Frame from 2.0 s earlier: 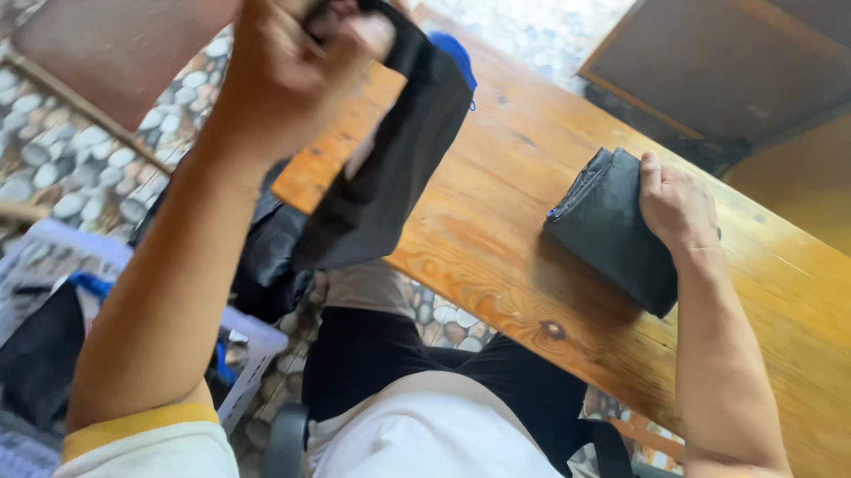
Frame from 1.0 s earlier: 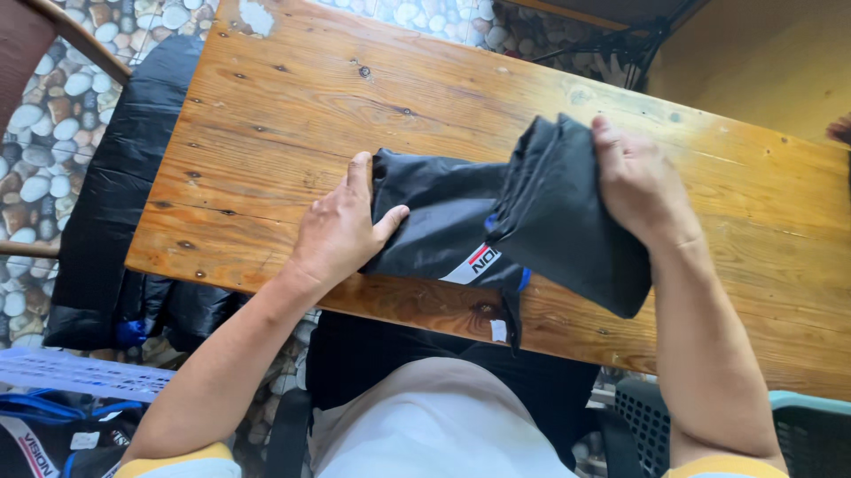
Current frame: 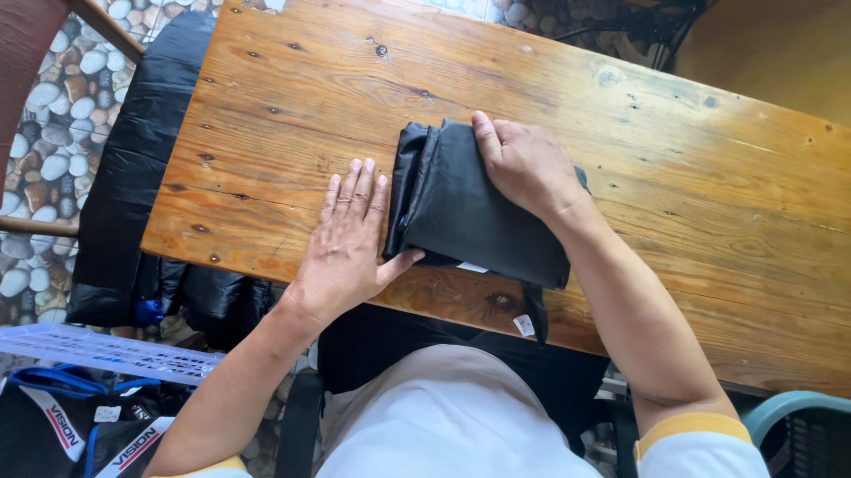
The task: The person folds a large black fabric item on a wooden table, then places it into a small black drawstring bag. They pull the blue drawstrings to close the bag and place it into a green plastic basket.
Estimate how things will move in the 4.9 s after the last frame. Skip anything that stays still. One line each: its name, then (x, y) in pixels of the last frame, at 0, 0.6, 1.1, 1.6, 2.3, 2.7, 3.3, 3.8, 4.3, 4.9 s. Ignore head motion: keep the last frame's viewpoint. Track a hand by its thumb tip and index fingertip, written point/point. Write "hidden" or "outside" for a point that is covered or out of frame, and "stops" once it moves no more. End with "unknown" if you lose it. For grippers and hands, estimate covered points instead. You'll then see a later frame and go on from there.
black pouch with blue zipper: (459, 212) (475, 200) (450, 172) (456, 126) (548, 4) outside outside outside outside outside
folded black fabric: (485, 206) (661, 213) (685, 229) (688, 198) (675, 136) (653, 132) (630, 143) (625, 152) (635, 154) (620, 164)
left hand: (424, 260)/(383, 181) (534, 225)/(509, 150) (553, 161)/(549, 139) (546, 98)/(549, 67) (631, 42)/(614, 35) (670, 45)/(657, 32) (664, 60)/(661, 46) (621, 92)/(640, 66) (606, 123)/(657, 82) (600, 98)/(544, 23)
right hand: (478, 112)/(488, 155) (710, 123)/(693, 167) (692, 178)/(704, 193) (709, 184)/(718, 148) (677, 151)/(735, 110) (644, 142)/(687, 93) (619, 140)/(653, 82) (605, 147)/(638, 88) (610, 155)/(679, 61) (644, 127)/(720, 81)

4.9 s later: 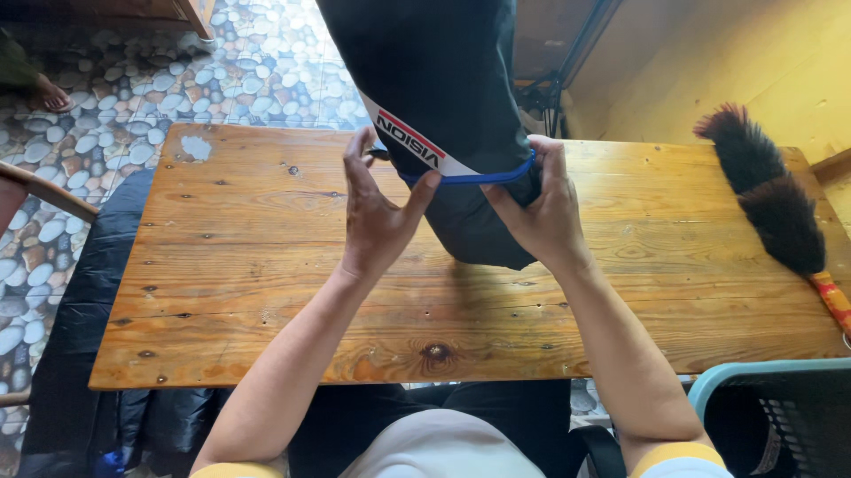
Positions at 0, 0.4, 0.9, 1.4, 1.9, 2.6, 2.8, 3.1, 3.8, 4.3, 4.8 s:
black pouch with blue zipper: (428, 82) (435, 101) (413, 106) (387, 108) (392, 116) (406, 112) (447, 92) (424, 99) (428, 106) (375, 90) (396, 101)
folded black fabric: (479, 215) (471, 233) (452, 232) (461, 233) (503, 221) (514, 226) (490, 224) (466, 235) (466, 235) (458, 204) (483, 201)
left hand: (435, 175)/(379, 136) (453, 214)/(427, 183) (437, 211)/(414, 188) (430, 219)/(417, 192) (455, 231)/(462, 188) (501, 226)/(518, 164) (447, 183)/(356, 124) (435, 182)/(397, 122) (440, 193)/(412, 160) (409, 162)/(376, 141) (440, 180)/(411, 154)
right hand: (484, 186)/(521, 145) (498, 192)/(527, 162) (471, 234)/(487, 173) (469, 219)/(481, 193) (497, 223)/(504, 194) (494, 224)/(508, 199) (500, 208)/(516, 190) (480, 218)/(500, 194) (480, 217)/(510, 181) (474, 218)/(473, 177) (477, 201)/(493, 173)

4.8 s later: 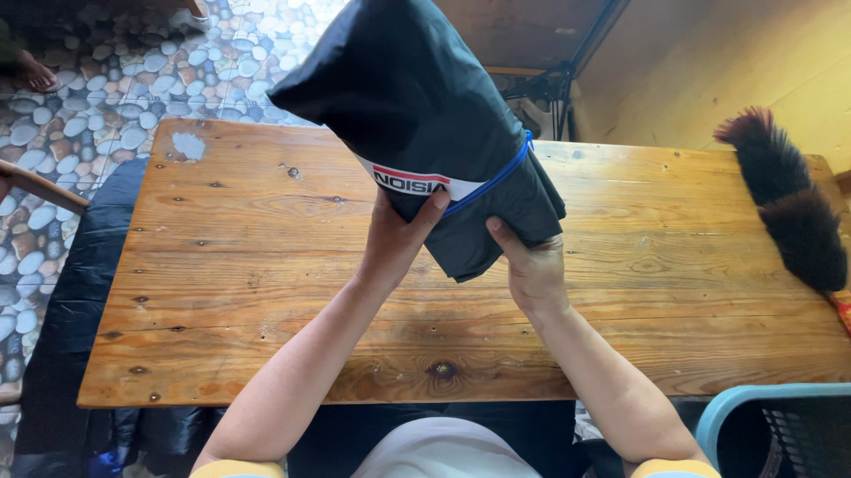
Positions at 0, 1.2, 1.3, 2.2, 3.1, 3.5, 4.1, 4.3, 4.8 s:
black pouch with blue zipper: (406, 106) (436, 173) (440, 168) (484, 243) (470, 242) (473, 243) (478, 242) (479, 242) (488, 245)
folded black fabric: (496, 215) (530, 234) (537, 229) (483, 192) (479, 207) (498, 203) (515, 201) (526, 199) (545, 189)
left hand: (451, 194)/(420, 162) (509, 240)/(517, 203) (518, 236)/(529, 197) (482, 210)/(461, 179) (466, 237)/(474, 177) (479, 229)/(484, 201) (477, 237)/(490, 194) (507, 249)/(537, 177) (531, 234)/(578, 189)
right hand: (489, 215)/(508, 186) (505, 233)/(513, 226) (510, 231)/(528, 214) (517, 219)/(509, 193) (520, 228)/(516, 217) (523, 227)/(521, 210) (527, 236)/(572, 173) (533, 240)/(576, 207) (549, 229)/(572, 187)

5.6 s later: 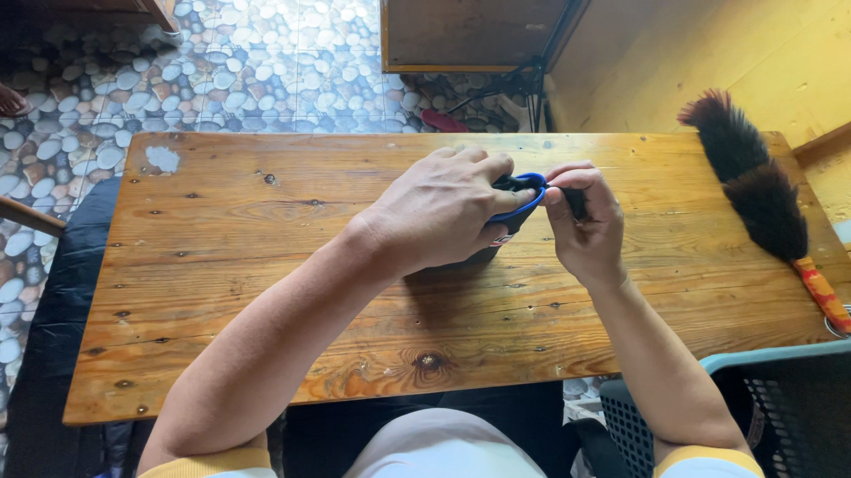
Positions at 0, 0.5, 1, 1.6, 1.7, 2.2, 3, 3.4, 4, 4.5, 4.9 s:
black pouch with blue zipper: (472, 232) (473, 237) (459, 231) (440, 223) (437, 224) (449, 219) (445, 241) (451, 242) (444, 240) (443, 244) (440, 246)
folded black fabric: (516, 187) (498, 191) (479, 194) (435, 186) (434, 183) (449, 181) (464, 198) (476, 202) (451, 200) hidden hidden
left hand: (509, 234)/(523, 200) (505, 217)/(518, 205) (460, 226)/(453, 198) (443, 236)/(401, 127) (423, 250)/(388, 149) (449, 237)/(433, 208) (456, 226)/(458, 195) (452, 222)/(450, 215) (437, 222)/(431, 208) (439, 221)/(428, 221) (437, 230)/(427, 216)
right hand: (551, 191)/(553, 189) (519, 208)/(528, 183) (517, 212)/(520, 195) (480, 206)/(478, 190) (486, 201)/(482, 188) (490, 198)/(487, 186) (494, 212)/(490, 203) (475, 218)/(474, 197) (470, 215)/(474, 213) (463, 220)/(453, 187) (457, 217)/(456, 207)

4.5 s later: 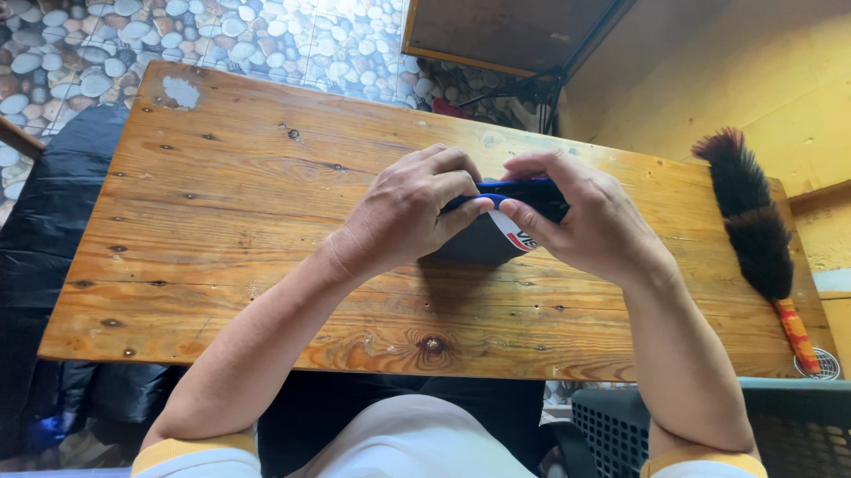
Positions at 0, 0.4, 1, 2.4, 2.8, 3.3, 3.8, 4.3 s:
black pouch with blue zipper: (484, 228) (481, 230) (478, 231) (471, 226) (495, 222) (498, 222) (520, 216) (498, 214)
folded black fabric: hidden hidden hidden hidden hidden (570, 205) (551, 201) (580, 200)
left hand: (485, 204)/(472, 203) (483, 213)/(475, 197) (474, 211)/(457, 203) (467, 200)/(464, 191) (449, 207)/(457, 193) (456, 206)/(452, 197) (444, 194)/(445, 191) (454, 187)/(457, 166)
right hand: (509, 207)/(506, 173) (502, 204)/(503, 194) (504, 206)/(502, 195) (470, 200)/(471, 173) (422, 210)/(436, 180) (439, 190)/(439, 187) (436, 169)/(426, 165) (477, 160)/(467, 138)

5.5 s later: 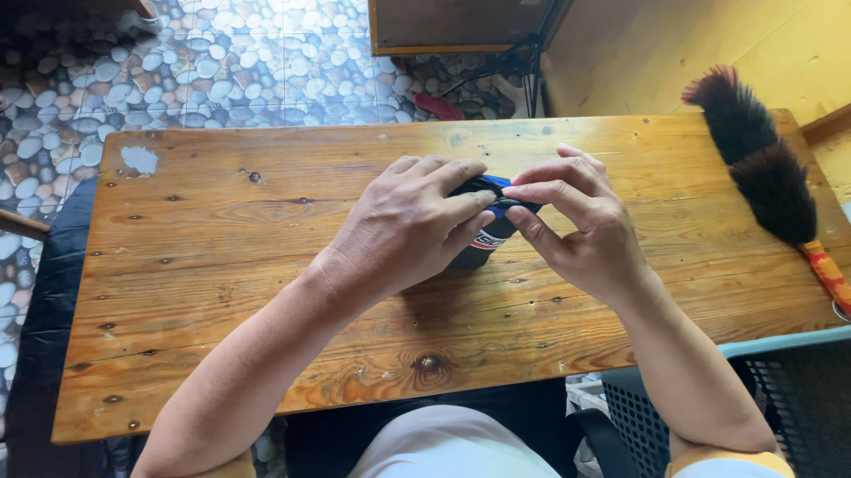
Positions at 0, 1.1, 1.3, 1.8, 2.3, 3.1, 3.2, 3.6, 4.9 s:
black pouch with blue zipper: (468, 228) (474, 231) (473, 230) (475, 230) (473, 235) (480, 254) (482, 259) (501, 287) (479, 291)
left hand: (492, 213)/(493, 197) (485, 206)/(474, 215) (488, 212)/(470, 212) (493, 222)/(478, 198) (494, 222)/(473, 214) (492, 235)/(489, 206) (489, 242)/(492, 210) (506, 279)/(508, 244) (495, 268)/(497, 251)
right hand: (510, 216)/(508, 194) (504, 199)/(513, 196) (504, 204)/(518, 191) (500, 235)/(516, 192) (502, 224)/(515, 208) (505, 230)/(520, 224) (508, 231)/(522, 228) (520, 262)/(517, 246) (525, 271)/(539, 257)

